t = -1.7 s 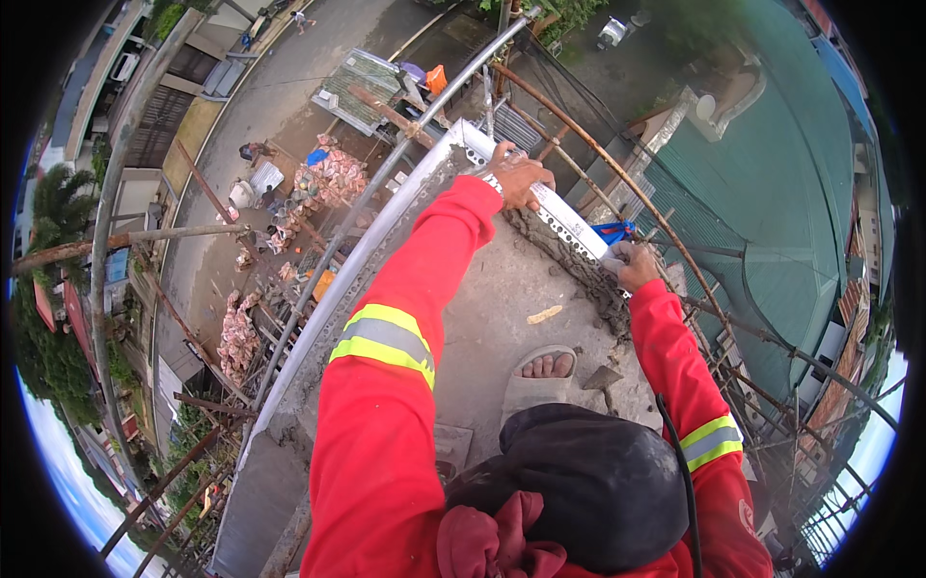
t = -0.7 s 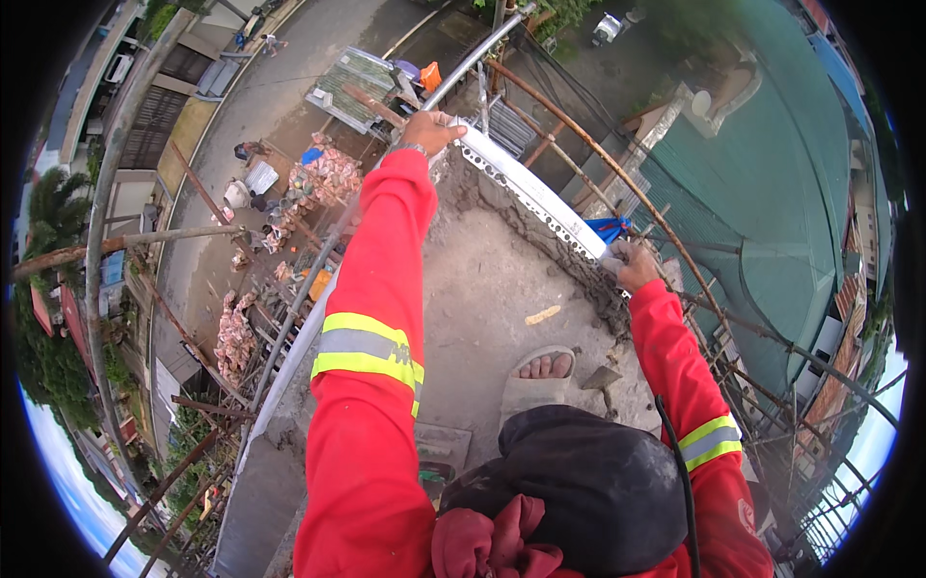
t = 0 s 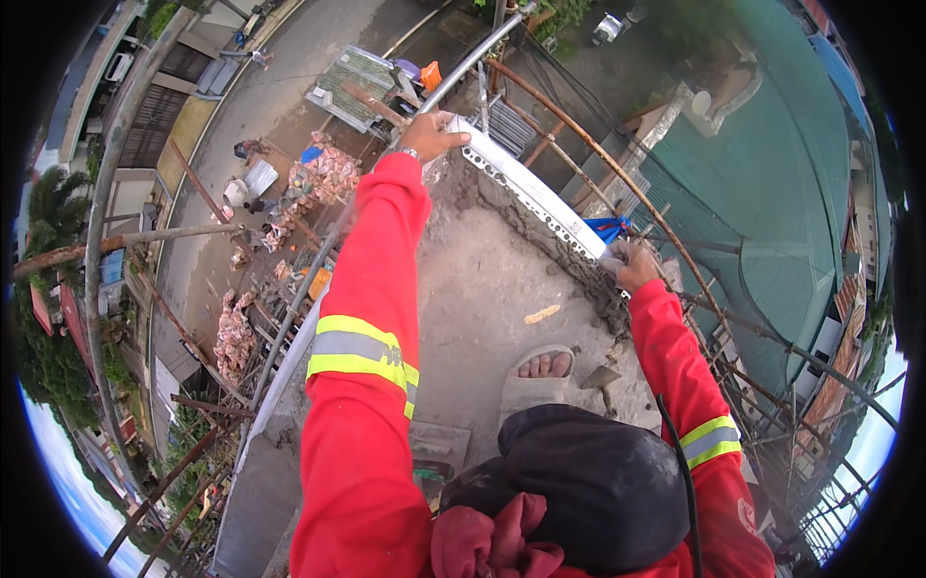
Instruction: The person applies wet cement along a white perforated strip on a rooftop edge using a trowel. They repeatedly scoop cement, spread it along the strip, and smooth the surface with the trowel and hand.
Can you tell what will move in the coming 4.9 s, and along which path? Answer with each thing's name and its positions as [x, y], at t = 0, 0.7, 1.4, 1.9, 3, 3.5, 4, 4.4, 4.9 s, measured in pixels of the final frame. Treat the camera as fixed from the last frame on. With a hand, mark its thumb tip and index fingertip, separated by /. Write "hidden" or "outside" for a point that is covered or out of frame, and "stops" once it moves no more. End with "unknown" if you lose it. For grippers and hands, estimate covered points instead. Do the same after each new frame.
pointed metal trowel: [600, 380] [600, 380] [600, 380] [600, 380] [600, 380] [617, 365] [365, 181] [411, 163] [422, 153]
left hand: [466, 139]/[456, 125] [459, 151]/[445, 118] [454, 153]/[431, 130] [454, 152]/[423, 136] [607, 428]/[588, 419] [622, 418]/[629, 404] [393, 261]/[361, 239] [408, 212]/[384, 200] [426, 199]/[399, 191]
right hand: [603, 263]/[607, 257] [605, 260]/[609, 253] [603, 259]/[608, 253] [603, 259]/[608, 253] [588, 253]/[590, 245] [597, 258]/[602, 251] stops

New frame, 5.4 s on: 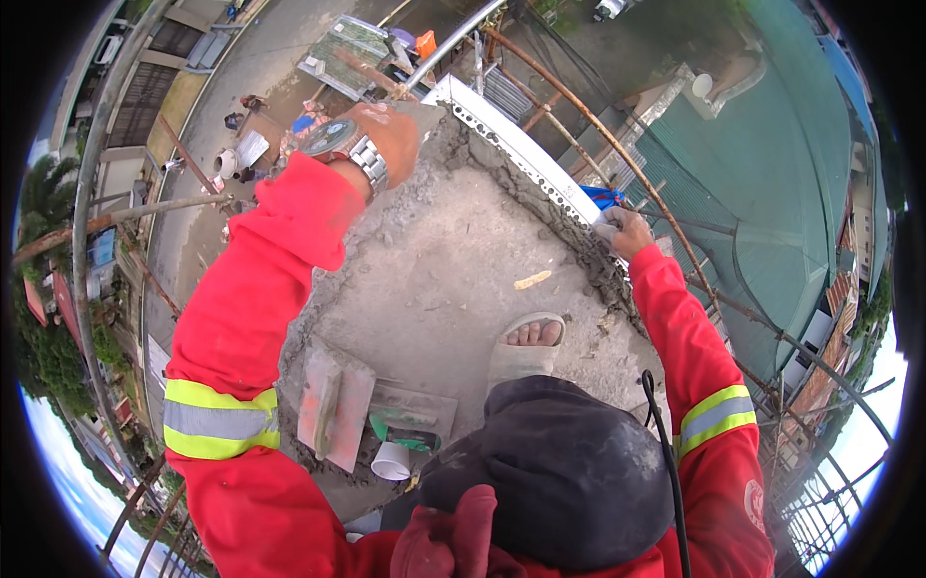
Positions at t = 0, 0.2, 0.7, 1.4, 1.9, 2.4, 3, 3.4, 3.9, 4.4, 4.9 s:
pointed metal trowel: [418, 117] [421, 117] [422, 119] [435, 114] [436, 108] hidden hidden hidden hidden [444, 314] [455, 325]
left hand: [410, 157]/[378, 151] [413, 153]/[378, 148] [407, 144]/[368, 139] [405, 136]/[375, 127] [401, 133]/[375, 117] [401, 131]/[376, 113] [407, 127]/[381, 111] [401, 125]/[373, 111] [396, 206]/[372, 188] [393, 343]/[403, 315] [394, 354]/[403, 326]

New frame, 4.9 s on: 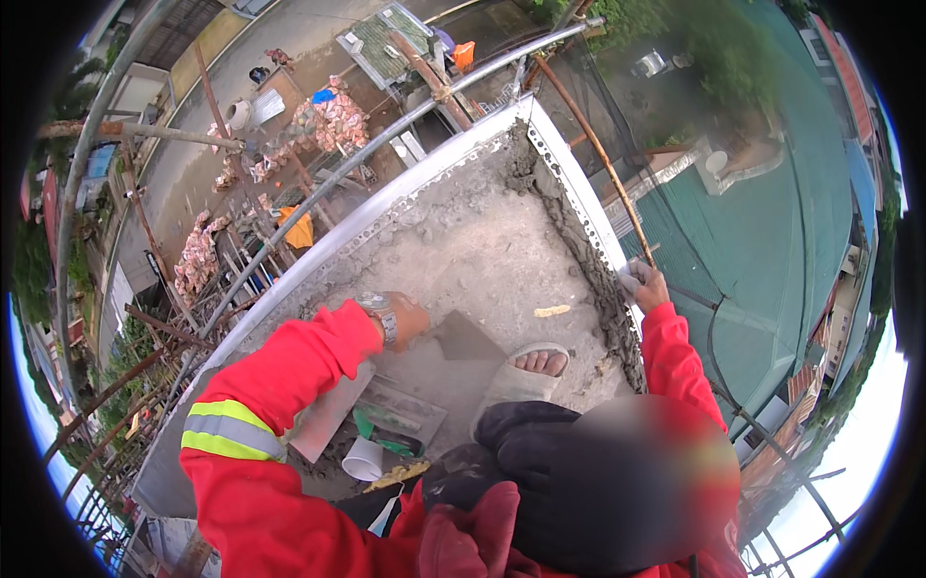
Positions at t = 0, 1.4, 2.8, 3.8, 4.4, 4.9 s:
left hand: [395, 352]/[409, 326] [524, 133]/[506, 100] stops

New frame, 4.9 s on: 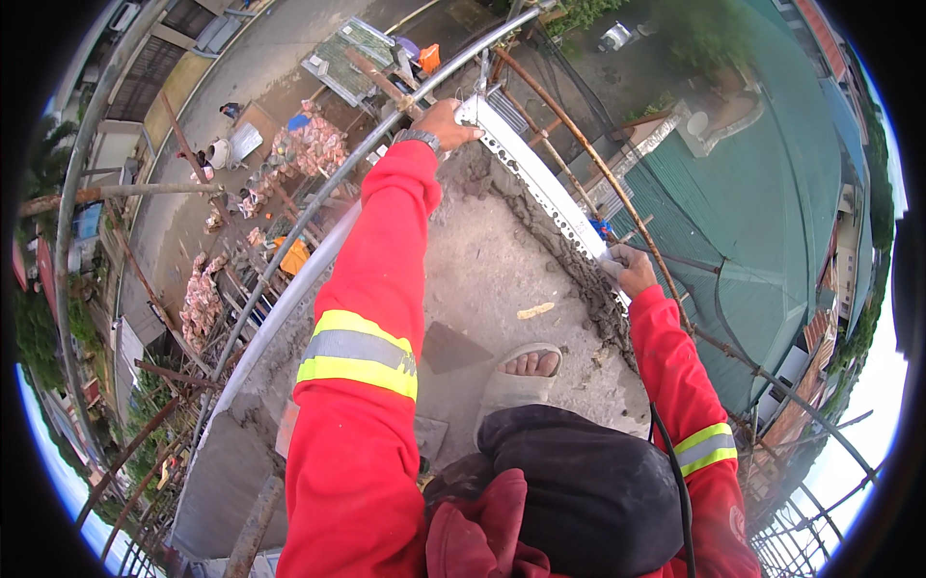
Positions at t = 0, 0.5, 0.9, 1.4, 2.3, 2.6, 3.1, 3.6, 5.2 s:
white perforated strip: [593, 243] [592, 244] [591, 247] [590, 249] [603, 268] stops
right hand: [603, 263]/[604, 263] [600, 263]/[605, 264] [600, 264]/[604, 262] [594, 266]/[599, 261] [608, 291]/[613, 277] stops

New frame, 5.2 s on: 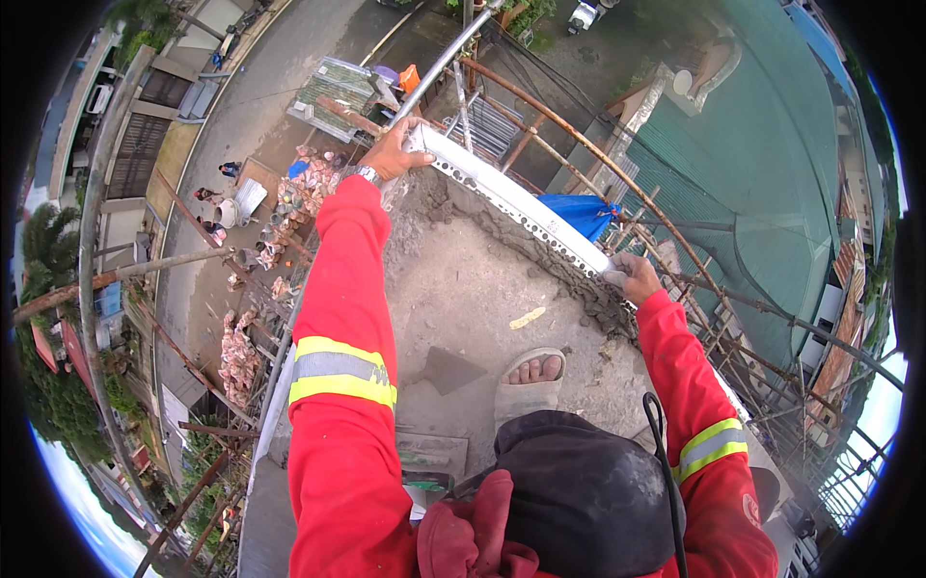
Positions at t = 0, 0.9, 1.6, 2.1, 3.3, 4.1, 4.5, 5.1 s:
white perforated strip: [595, 259] [593, 260] [592, 257] [593, 256] [611, 277] [609, 281] [632, 304] [626, 311]
left hand: [429, 158]/[424, 125] [429, 163]/[424, 129] [432, 159]/[425, 125] [433, 160]/[402, 140] [421, 158]/[400, 148] [408, 157]/[383, 142] [389, 151]/[366, 135] [361, 136]/[340, 122]
right hand: [606, 277]/[609, 268] [602, 280]/[605, 272] [604, 276]/[608, 270] [605, 275]/[609, 269] [624, 296]/[629, 284] [621, 296]/[625, 285] [648, 323]/[652, 309] [665, 340]/[665, 326]

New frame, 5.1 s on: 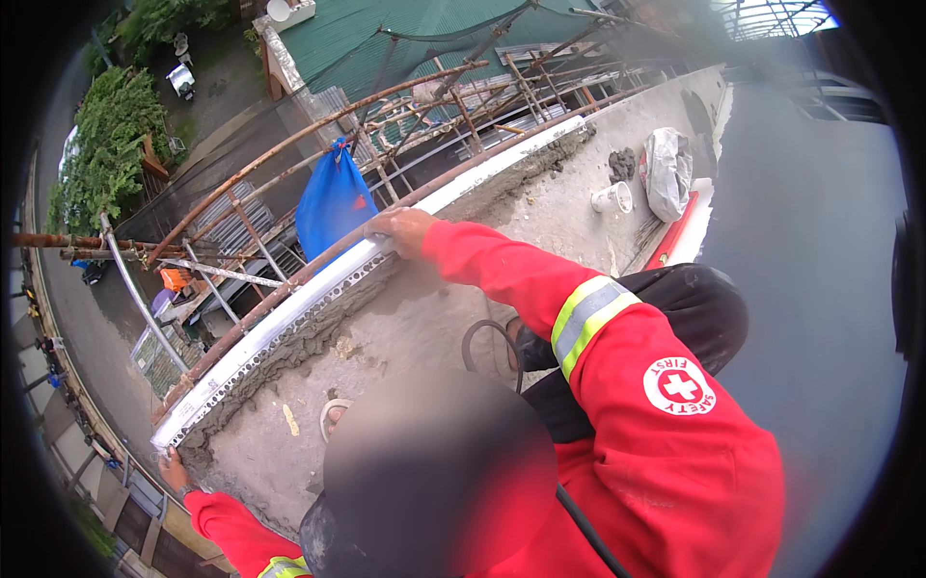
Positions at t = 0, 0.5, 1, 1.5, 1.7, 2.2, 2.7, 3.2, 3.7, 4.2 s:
white perforated strip: [359, 257] [361, 255] [365, 254] [364, 258] [368, 254] [361, 258] [352, 262] [401, 222] [430, 205] [427, 206]
left hand: [169, 445]/[160, 451] [169, 445]/[161, 451] [169, 444]/[161, 452] [173, 444]/[163, 452] [173, 444]/[162, 452] [171, 446]/[160, 459] [307, 301]/[293, 254] [352, 283]/[347, 252] [345, 285]/[339, 252] [342, 285]/[337, 253]
right hand: [388, 242]/[371, 238] [388, 239]/[374, 235] [387, 240]/[374, 236] [393, 247]/[376, 239] [395, 242]/[373, 236] [392, 243]/[377, 238] [380, 246]/[367, 240] [363, 258]/[352, 247] [531, 160]/[523, 153] [509, 205]/[510, 178]

